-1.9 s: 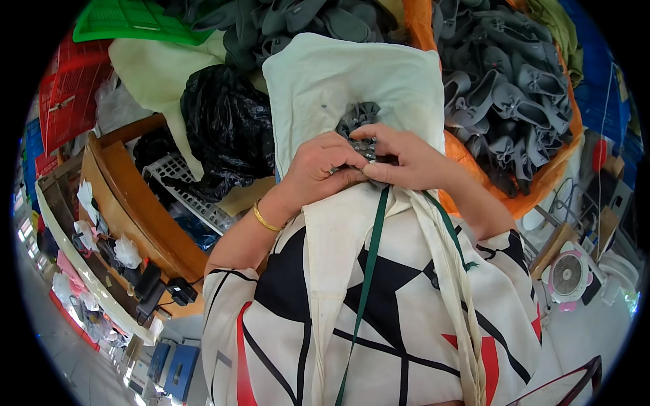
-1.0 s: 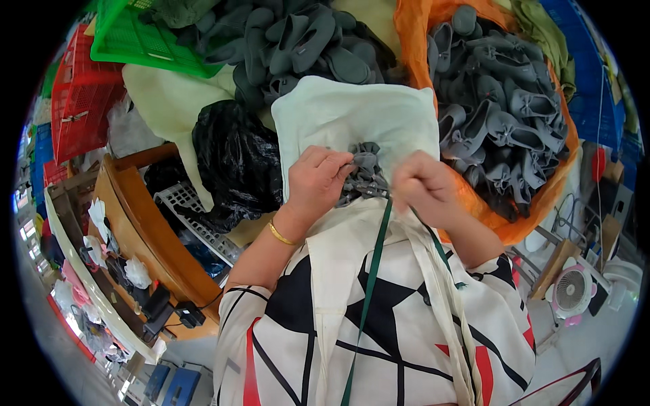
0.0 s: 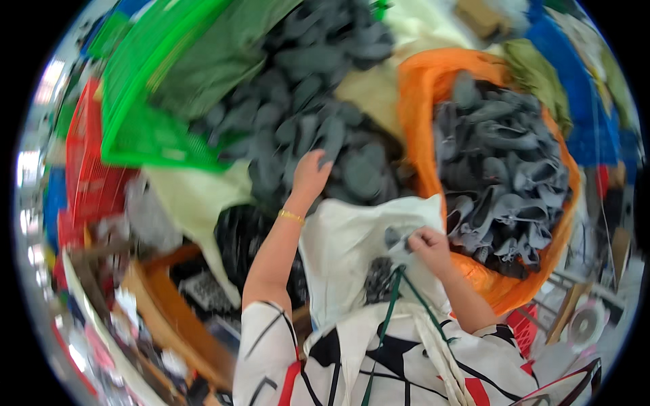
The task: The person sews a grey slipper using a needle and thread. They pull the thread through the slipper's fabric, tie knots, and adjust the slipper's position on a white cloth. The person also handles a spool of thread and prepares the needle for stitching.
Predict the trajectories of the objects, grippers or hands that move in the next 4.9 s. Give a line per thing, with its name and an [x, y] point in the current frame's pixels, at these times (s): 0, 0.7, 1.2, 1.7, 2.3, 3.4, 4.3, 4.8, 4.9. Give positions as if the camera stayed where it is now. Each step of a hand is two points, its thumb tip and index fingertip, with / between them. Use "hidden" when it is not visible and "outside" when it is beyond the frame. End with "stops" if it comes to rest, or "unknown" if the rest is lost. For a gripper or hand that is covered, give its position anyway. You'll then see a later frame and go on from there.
grey slipper: [329, 140] [302, 207] [340, 281] [332, 291] [337, 287] stops
grey fabric bow: [399, 242] [387, 237] [367, 255] [356, 271] [368, 294] hidden hidden hidden hidden
left hand: [327, 165]/[320, 157] [296, 261]/[291, 254] [335, 303]/[335, 300] [327, 304]/[327, 298] [334, 290]/[336, 287] stops
right hand: [409, 240]/[408, 241] [402, 240]/[398, 239] [381, 256]/[378, 255] [371, 275]/[366, 274] [371, 294]/[367, 290] [360, 293]/[358, 290] stops

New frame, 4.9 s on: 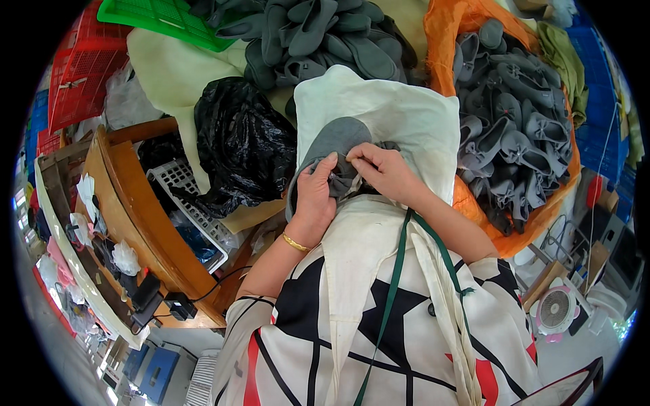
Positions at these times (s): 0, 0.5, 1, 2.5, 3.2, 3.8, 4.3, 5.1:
grey slipper: [328, 157] [318, 157] [330, 136] [393, 143] [390, 146] stops
sewing needle with thread: hidden hidden hidden hidden [405, 177] [392, 179] [393, 179] [405, 168]
left hand: [333, 155]/[334, 152] [336, 166]/[341, 161] [372, 162]/[368, 162] [390, 178]/[388, 171] [381, 166]/[386, 172] [378, 167]/[383, 173] [379, 169]/[382, 171] [394, 178]/[392, 175]
right hand: [357, 164]/[353, 159] [343, 156]/[348, 155] [384, 158]/[388, 157] [403, 167]/[405, 168] [415, 183]/[410, 183] [402, 188]/[397, 183] [403, 188]/[397, 184] [399, 183]/[397, 181]

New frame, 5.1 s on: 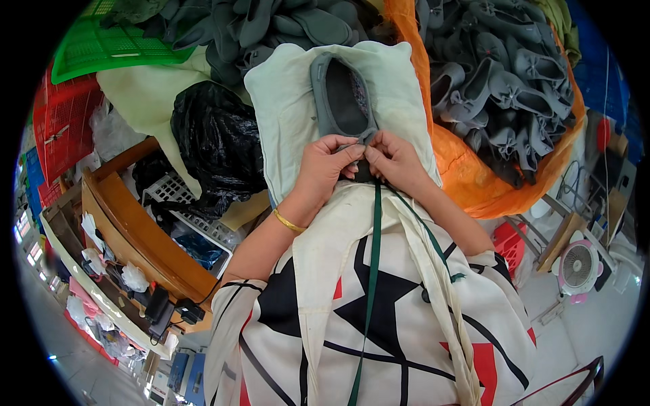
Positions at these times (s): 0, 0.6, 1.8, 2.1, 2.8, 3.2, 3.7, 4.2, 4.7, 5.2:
grey slipper: [344, 110] [345, 107] [341, 117] stops
grey fabric bow: [363, 143] [363, 143] [352, 142] [353, 143] [350, 158] [356, 164] [351, 169] stops
sewing needle with thread: [370, 132] [378, 122] hidden hidden hidden hidden [353, 159] [352, 160] [348, 161] [345, 162]
left hand: [359, 146]/[358, 143] [362, 149]/[361, 147] [358, 153]/[351, 145] [359, 154]/[355, 147] [353, 162]/[351, 155] [346, 169]/[346, 157] [335, 176]/[342, 168] stops
right hand: [367, 150]/[367, 149] [378, 133]/[373, 123] [361, 142]/[366, 142] [364, 144]/[369, 147] [395, 111]/[400, 119] [371, 131]/[371, 135] [365, 160]/[360, 157] [364, 161]/[359, 159] [364, 160]/[358, 157] [356, 158]/[354, 155]

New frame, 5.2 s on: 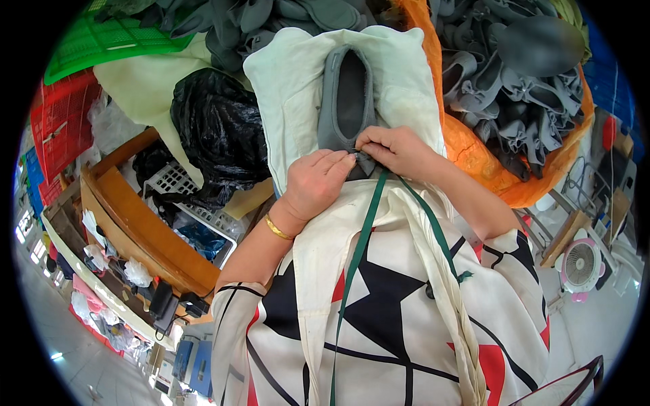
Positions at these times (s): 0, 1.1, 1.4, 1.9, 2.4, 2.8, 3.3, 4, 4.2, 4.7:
grey fabric bow: [361, 160] [360, 159] [359, 157] [352, 150] [352, 152] [352, 152] [347, 153] stops
sewing needle with thread: [354, 152] [351, 108] [365, 89] [356, 139] hidden hidden hidden [340, 144] [340, 144] hidden
left hand: [344, 166]/[351, 157] [344, 164]/[349, 156] [347, 161]/[349, 149] [343, 158]/[341, 147] stops
right hand: [367, 148]/[364, 145] [350, 96]/[351, 106] [374, 95]/[373, 99] [363, 144]/[371, 142] [373, 159]/[376, 158] [375, 161]/[376, 160] [358, 155]/[363, 151] [352, 143]/[359, 141] [352, 142]/[357, 142] [336, 127]/[342, 128]

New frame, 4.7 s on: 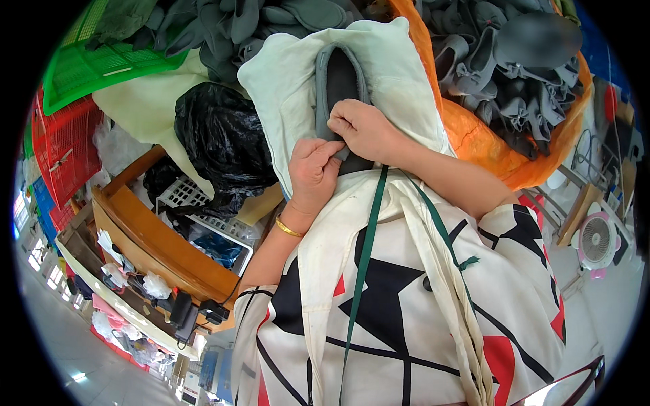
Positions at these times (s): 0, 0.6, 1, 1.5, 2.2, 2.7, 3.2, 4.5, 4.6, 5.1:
grey slipper: [341, 97] [342, 100] [343, 97] [342, 105] [344, 104] [339, 92] [288, 124] [302, 114] stops
grey fabric bow: [344, 151] [349, 147] [350, 149] [347, 151] [347, 139] [310, 127] [263, 114] [287, 84] [288, 86] [283, 90]
sewing needle with thread: hidden hidden hidden [331, 86] [350, 58] hidden hidden hidden hidden [300, 128]
left hand: [334, 159]/[341, 146] [336, 160]/[340, 145] [338, 156]/[342, 143] [337, 158]/[339, 147] [338, 150]/[329, 147] [348, 159]/[332, 155] [233, 107]/[239, 86] [271, 80]/[265, 91] [271, 79]/[264, 90] [270, 89]/[259, 90]
right hand: [334, 123]/[340, 124] [333, 98]/[335, 111] [336, 107]/[339, 119] [336, 85]/[336, 101] [356, 60]/[352, 71] [320, 146]/[321, 149] [308, 117]/[304, 122] [307, 100]/[328, 102] [309, 103]/[329, 105] [309, 148]/[313, 139]

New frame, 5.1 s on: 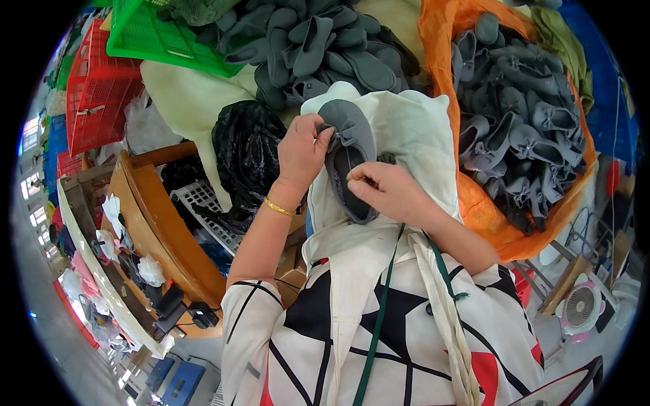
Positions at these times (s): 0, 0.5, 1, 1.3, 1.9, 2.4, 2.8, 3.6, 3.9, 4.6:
grey slipper: [350, 158] [348, 151] [348, 165] [345, 165] [345, 167] [347, 167] [348, 167] [349, 168] [352, 173] [353, 164]
grey fabric bow: [340, 135] [331, 129] [329, 137] stops
sewing needle with thread: [349, 171] [341, 173] [347, 147] [343, 146] [341, 146] hidden hidden hidden hidden hidden
left hand: [330, 130]/[320, 128] [347, 133]/[326, 133] [333, 136]/[332, 136] [332, 136]/[330, 137] [330, 136]/[330, 138] [330, 135]/[332, 137] [329, 133]/[332, 136] [330, 135]/[332, 135] [332, 135]/[332, 134] [334, 134]/[330, 124]
right hand: [354, 189]/[356, 183] [342, 196]/[341, 181] [360, 155]/[356, 159] [356, 157]/[354, 155] [352, 154]/[352, 150] [355, 148]/[354, 145] [353, 149]/[352, 144] [346, 133]/[346, 130] [341, 111]/[343, 115] [374, 123]/[379, 117]

